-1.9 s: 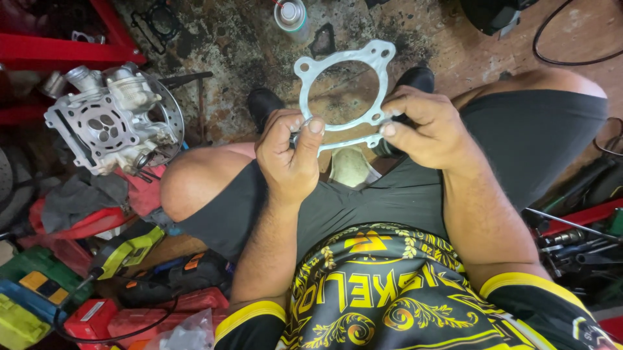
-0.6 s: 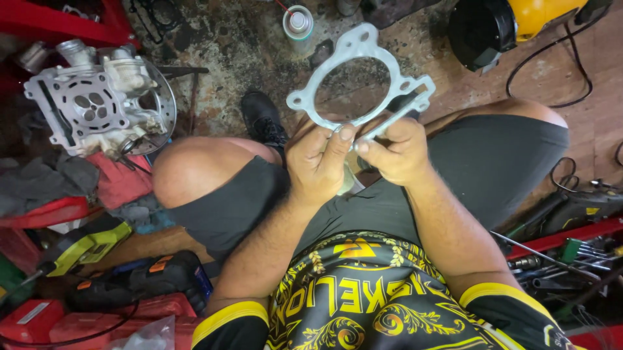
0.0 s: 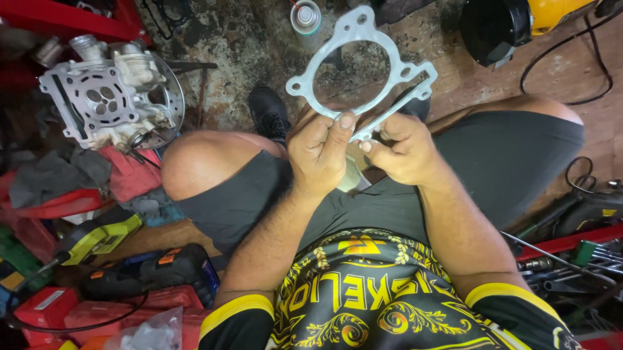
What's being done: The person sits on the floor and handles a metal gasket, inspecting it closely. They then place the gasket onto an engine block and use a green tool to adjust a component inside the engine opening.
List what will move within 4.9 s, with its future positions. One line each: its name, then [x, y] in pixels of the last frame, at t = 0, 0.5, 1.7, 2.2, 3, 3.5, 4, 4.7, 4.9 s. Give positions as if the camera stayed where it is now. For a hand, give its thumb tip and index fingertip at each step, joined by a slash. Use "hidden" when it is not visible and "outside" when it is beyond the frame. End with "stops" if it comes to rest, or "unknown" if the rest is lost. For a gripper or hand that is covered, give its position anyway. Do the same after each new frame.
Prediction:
silver metal gasket: [358, 78] [353, 72] [336, 80] [395, 24] hidden hidden hidden hidden hidden
left hand: [347, 118]/[348, 130] [340, 115]/[343, 126] [328, 113]/[324, 126] [376, 42]/[357, 63] unknown
right hand: [358, 142]/[363, 140] [380, 127]/[372, 128] [479, 99]/[454, 67] outside unknown

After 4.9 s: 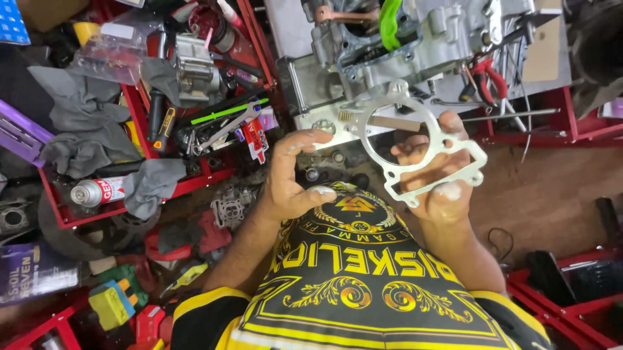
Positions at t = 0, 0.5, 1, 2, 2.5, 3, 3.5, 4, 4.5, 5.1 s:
silver metal gasket: [414, 144] [419, 126] [414, 135] [503, 80] [510, 69] [493, 57] [495, 53] [492, 58] [487, 70] [488, 69]
copper connecting rod: [346, 16] [346, 16] [346, 16] [346, 16] [346, 14] outside [353, 9] [349, 7] [355, 4] [355, 5]
left hand: [337, 197]/[315, 137] [403, 204]/[405, 151] [384, 189]/[409, 163] [341, 97]/[346, 47] [345, 78]/[336, 35] [356, 33]/outside [363, 71]/[370, 29] [365, 68]/[374, 28] [358, 46]/[376, 27] [349, 49]/[380, 21]
right hand: [440, 195]/[446, 113] [443, 186]/[445, 135] [430, 203]/[527, 141] [487, 135]/[549, 97] [503, 127]/[620, 92] [491, 114]/[587, 74] [488, 114]/[588, 70] [489, 114]/[580, 77] [488, 124]/[573, 81] [490, 122]/[577, 76]

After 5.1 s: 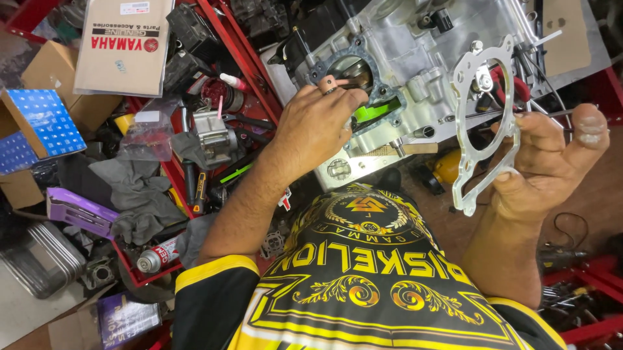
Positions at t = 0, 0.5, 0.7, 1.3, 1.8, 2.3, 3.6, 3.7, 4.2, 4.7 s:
silver metal gasket: [485, 120] [484, 117] [483, 116] [480, 118] [474, 120] [468, 132] [455, 129] [454, 128] [457, 129] [465, 127]
green plastic chain guide: [372, 112] [372, 112] [372, 112] [376, 104] [379, 101] [387, 108] [392, 103] [392, 103] [390, 104] [380, 107]
copper connecting rod: [337, 83] [335, 83] [335, 81] [344, 75] [336, 80] [346, 72] [358, 63] [356, 63] [342, 77] [342, 77]
left hand: [340, 124]/[361, 99] [337, 132]/[363, 100] [336, 133]/[364, 98] [363, 112]/[376, 90] [363, 108]/[367, 91] [366, 106]/[384, 84] [386, 102]/[394, 81] [379, 101]/[390, 80] [354, 99]/[375, 87] [332, 117]/[358, 95]
right hand: [498, 174]/[585, 119] [495, 171]/[589, 113] [493, 170]/[589, 116] [494, 169]/[569, 113] [490, 169]/[581, 120] [488, 177]/[569, 125] [477, 178]/[555, 121] [476, 179]/[554, 120] [479, 173]/[560, 118] [483, 172]/[572, 115]

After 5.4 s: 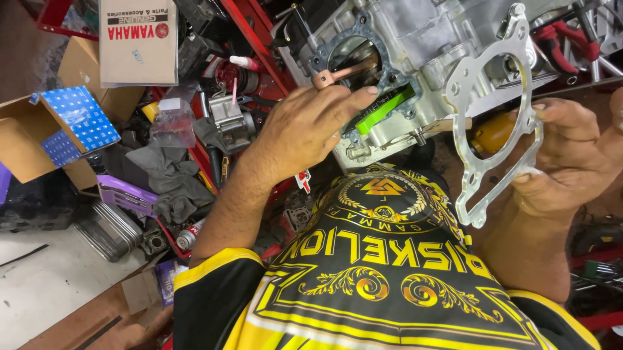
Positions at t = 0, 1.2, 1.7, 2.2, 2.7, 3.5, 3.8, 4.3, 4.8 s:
silver metal gasket: [493, 115] [493, 114] [494, 117] [493, 116] [500, 112] [351, 74] [346, 91] [351, 97] [367, 84]
dark blue-gray gasket: [356, 68] [359, 64] [353, 59] [353, 74] [347, 89] [208, 102] [214, 117] [235, 119] [278, 112]
left hand: [334, 118]/[370, 92] [363, 103]/[386, 86] [334, 111]/[375, 85] [341, 113]/[364, 79] [321, 113]/[351, 71] [202, 132]/[157, 125] [211, 147]/[175, 142] [232, 149]/[205, 139] [281, 135]/[261, 131]
right hand: [515, 175]/outside [509, 175]/outside [515, 171]/outside [513, 171]/outside [524, 171]/outside [389, 122]/[436, 33] [378, 129]/[386, 27] [385, 127]/[380, 37] [391, 127]/[412, 51]

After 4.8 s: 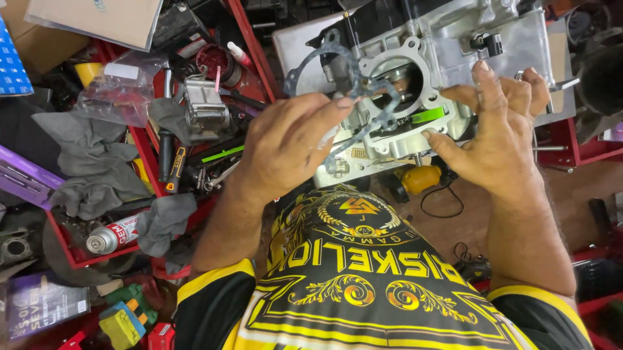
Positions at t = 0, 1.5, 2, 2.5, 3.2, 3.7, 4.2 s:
silver metal gasket: [399, 95] [386, 87] [392, 90] [391, 91] [399, 93] stops
dark blue-gray gasket: [336, 92] [400, 79] [388, 93] [382, 93] [391, 85] [387, 80] [393, 75]
green plastic chain guide: [427, 116] [427, 116] [427, 116] [427, 116] [430, 115] [432, 101] [434, 105]
left hand: [334, 115]/[341, 101] [406, 115]/[444, 107] [396, 122]/[433, 114] [386, 129]/[393, 111] [287, 111]/[265, 82] [323, 118]/[319, 86] [348, 115]/[334, 65]
right hand: [426, 133]/[483, 68] [429, 147]/[479, 65] [422, 142]/[479, 68] [419, 131]/[475, 74] [453, 124]/[470, 74] [437, 134]/[481, 65] [445, 118]/[466, 70]

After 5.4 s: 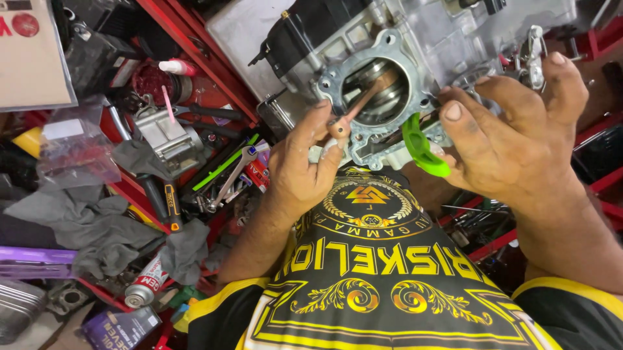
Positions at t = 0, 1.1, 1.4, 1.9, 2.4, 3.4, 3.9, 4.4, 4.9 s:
dark blue-gray gasket: [373, 99] hidden hidden hidden hidden hidden [361, 91] stops
green plastic chain guide: [422, 148] [409, 140] stops
copper connecting rod: [360, 105] [330, 107] stops
small metal dowel pin: hidden hidden hidden hidden hidden hidden hidden [356, 171] [331, 145]
left hand: [340, 136]/[322, 108] [298, 192]/[266, 181] [284, 216]/[258, 206] [260, 262]/[251, 251] [225, 268]/[218, 261] [286, 237]/[270, 231] [332, 183]/[316, 166] [326, 169]/[323, 145] [330, 159]/[326, 141]
right hand: [424, 157]/[449, 102] [478, 144]/[491, 128] [476, 149]/[491, 132] [423, 211]/[431, 196] [406, 232]/[410, 221] [369, 145]/[368, 139] [387, 156]/[390, 140] [364, 177]/[366, 173] [350, 150]/[338, 123]

